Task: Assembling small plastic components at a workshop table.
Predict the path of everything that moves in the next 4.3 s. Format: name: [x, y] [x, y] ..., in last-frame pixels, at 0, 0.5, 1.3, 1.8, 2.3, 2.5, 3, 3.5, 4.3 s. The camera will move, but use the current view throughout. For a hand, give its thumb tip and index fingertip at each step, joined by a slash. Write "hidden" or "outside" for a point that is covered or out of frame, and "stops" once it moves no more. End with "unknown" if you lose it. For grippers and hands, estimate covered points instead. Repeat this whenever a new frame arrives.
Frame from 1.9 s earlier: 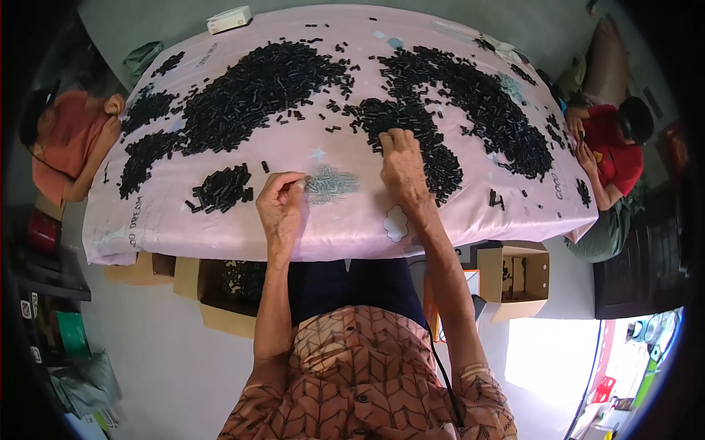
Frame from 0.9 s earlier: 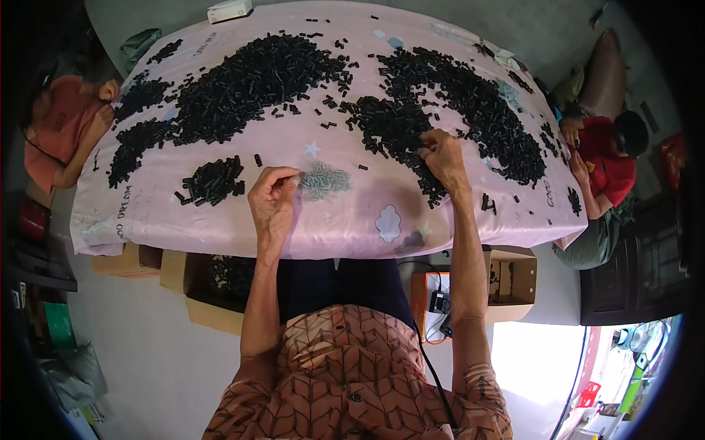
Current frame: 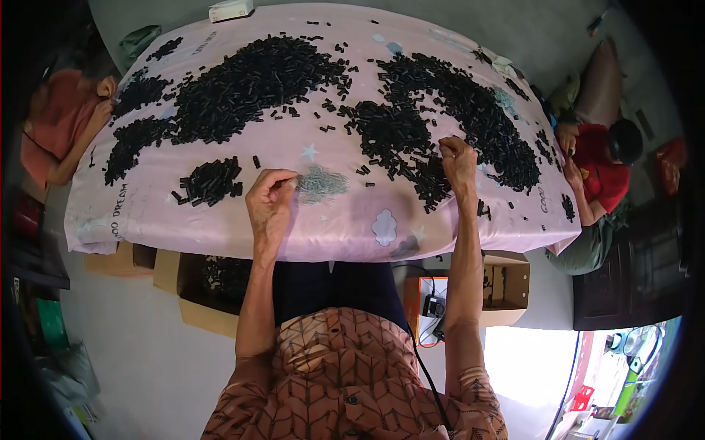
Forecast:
small black plastic tube: [370, 184] [370, 184] [370, 184] [370, 184] [370, 184] [370, 184] [370, 184] [372, 184] [354, 214]
small black plastic insert: hidden hidden [360, 170] [371, 186] stops
left hand: [294, 183]/[297, 177] [294, 182]/[297, 176] [294, 183]/[298, 176] [295, 182]/[299, 177] [292, 181]/[296, 175] [292, 182]/[297, 175] [299, 179]/[302, 172] [358, 186]/[365, 178] [341, 220]/[346, 206]
right hand: [444, 147]/[442, 141] [436, 147]/[437, 145] [369, 172]/[366, 163] [390, 182]/[386, 174] [349, 208]/[349, 200] [334, 211]/[341, 206] [372, 204]/[371, 201] [398, 198]/[398, 195] [377, 224]/[381, 215]

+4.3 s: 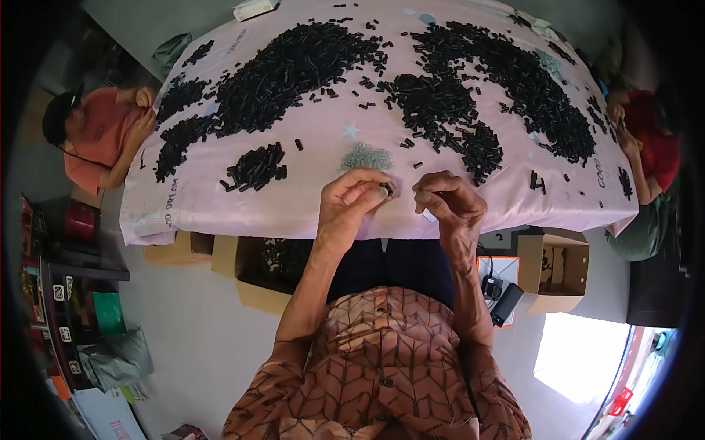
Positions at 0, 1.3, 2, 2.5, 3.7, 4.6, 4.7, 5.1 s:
small black plastic tube: [387, 188] [337, 170] [341, 170] [352, 168] [372, 177] [372, 183] stops
small black plastic insert: [418, 165] hidden [416, 164] hidden [386, 178] [384, 185] stops
left hand: [382, 195]/[386, 181] [332, 175]/[335, 163] [339, 175]/[346, 165] [350, 173]/[355, 162] [371, 185]/[372, 172] [374, 190]/[377, 178] stops
right hand: [418, 198]/[422, 189] [430, 178]/[418, 161] [431, 164]/[423, 154] [420, 170]/[415, 165] [389, 190]/[390, 178] [393, 194]/[392, 184] stops

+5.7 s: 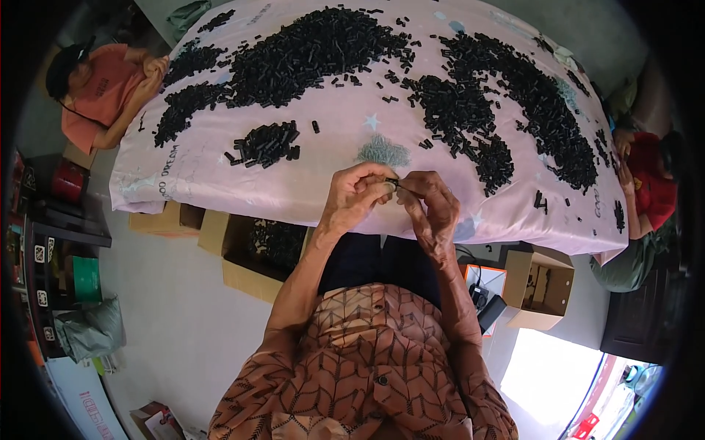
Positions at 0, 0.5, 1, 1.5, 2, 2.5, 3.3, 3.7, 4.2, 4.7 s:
small black plastic tube: [391, 180] [393, 185] [393, 187] [394, 189] [393, 189] [395, 183] [393, 194] stops
small black plastic insert: [399, 185] [401, 188] [401, 190] [402, 191] [398, 192] [398, 187] [394, 196] stops
left hand: [390, 187]/[394, 178] [391, 191]/[395, 181] [391, 194]/[395, 183] [393, 194]/[396, 187] [390, 193]/[395, 188] [388, 187]/[396, 175] [386, 195]/[398, 182] stops
right hand: [404, 197]/[403, 186] [405, 201]/[407, 191] [406, 201]/[408, 192] [407, 202]/[410, 195] [403, 205]/[404, 197] [406, 197]/[404, 188] [389, 210]/[403, 192] [384, 212]/[392, 182] [381, 215]/[391, 186] [384, 209]/[391, 185]

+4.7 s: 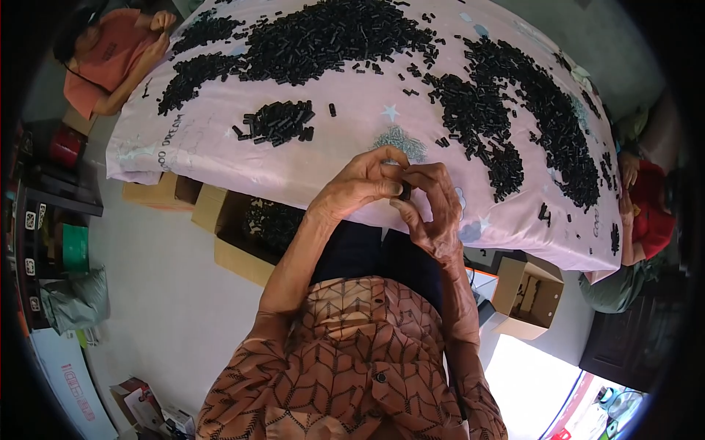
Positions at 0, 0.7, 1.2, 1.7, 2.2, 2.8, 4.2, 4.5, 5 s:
small black plastic tube: [404, 190] [410, 193] [405, 193] [317, 127] hidden hidden hidden hidden hidden
small black plastic insert: [405, 192] [412, 195] [406, 196] [322, 126] hidden hidden hidden hidden hidden
left hand: [395, 190]/[406, 164] [400, 178]/[411, 165] [397, 192]/[408, 166] [320, 139]/[316, 127] [302, 121]/[299, 112] [443, 140]/[437, 135] [353, 149]/[352, 132] [357, 151]/[353, 135] [357, 155]/[355, 136]
right hand: [396, 202]/[408, 178] [399, 198]/[412, 181] [397, 204]/[410, 182] [464, 174]/[461, 170] [454, 176]/[453, 175] [455, 179]/[457, 174] [414, 171]/[414, 166] [412, 177]/[414, 167] [408, 175]/[411, 162]

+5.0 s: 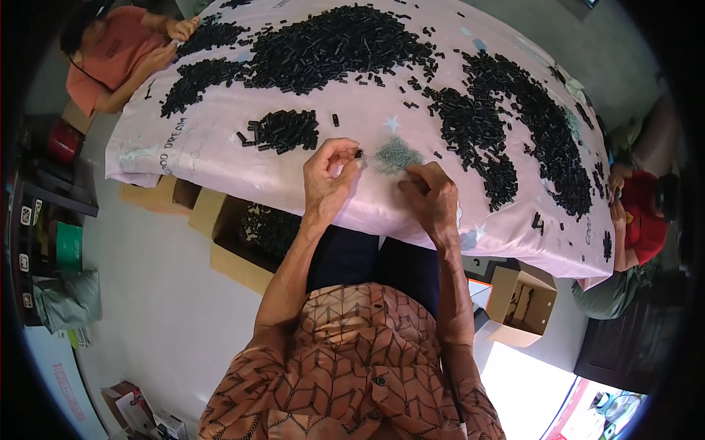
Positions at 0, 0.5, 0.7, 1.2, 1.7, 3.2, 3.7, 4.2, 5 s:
small black plastic tube: [358, 154] [397, 183] [397, 183] [399, 188] [395, 169] [401, 174] stops
small black plastic insert: [437, 155] [437, 155] [437, 155] [437, 155] hidden [413, 179] [413, 181] [411, 183] [404, 184]
left hand: [359, 165]/[357, 147] [392, 190]/[399, 177] [392, 192]/[400, 180] [396, 195]/[397, 182] [390, 174]/[394, 163] [396, 182]/[401, 168] [397, 185]/[402, 172] [397, 186]/[403, 174] [393, 182]/[404, 170]
right hand: [407, 185]/[410, 173] [415, 193]/[413, 186] [416, 194]/[415, 188] [412, 200]/[411, 188] [445, 165]/[438, 150] [413, 186]/[415, 178] [412, 189]/[416, 180] [411, 191]/[416, 182] [405, 196]/[408, 186]

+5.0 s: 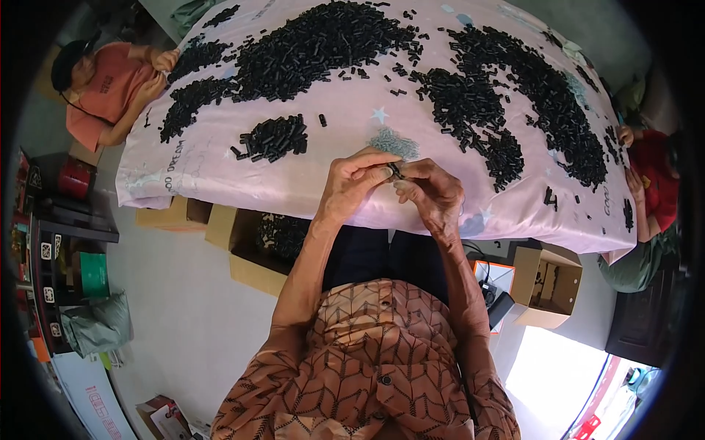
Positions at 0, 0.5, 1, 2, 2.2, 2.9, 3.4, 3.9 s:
small black plastic tube: [393, 168] [394, 177] [393, 183] [393, 184] [389, 182] hidden hidden hidden
left hand: [387, 174]/[396, 160] [387, 178]/[398, 164] [387, 185]/[393, 159] [387, 174]/[396, 160] [382, 178]/[388, 161] [306, 129]/[309, 124] [360, 146]/[363, 140] [377, 151]/[381, 141]
right hand: [400, 186]/[402, 176] [393, 193]/[402, 171] [388, 198]/[395, 170] [389, 197]/[394, 173] [394, 195]/[403, 166] [435, 168]/[435, 161] [455, 142]/[452, 136] [431, 145]/[435, 131]

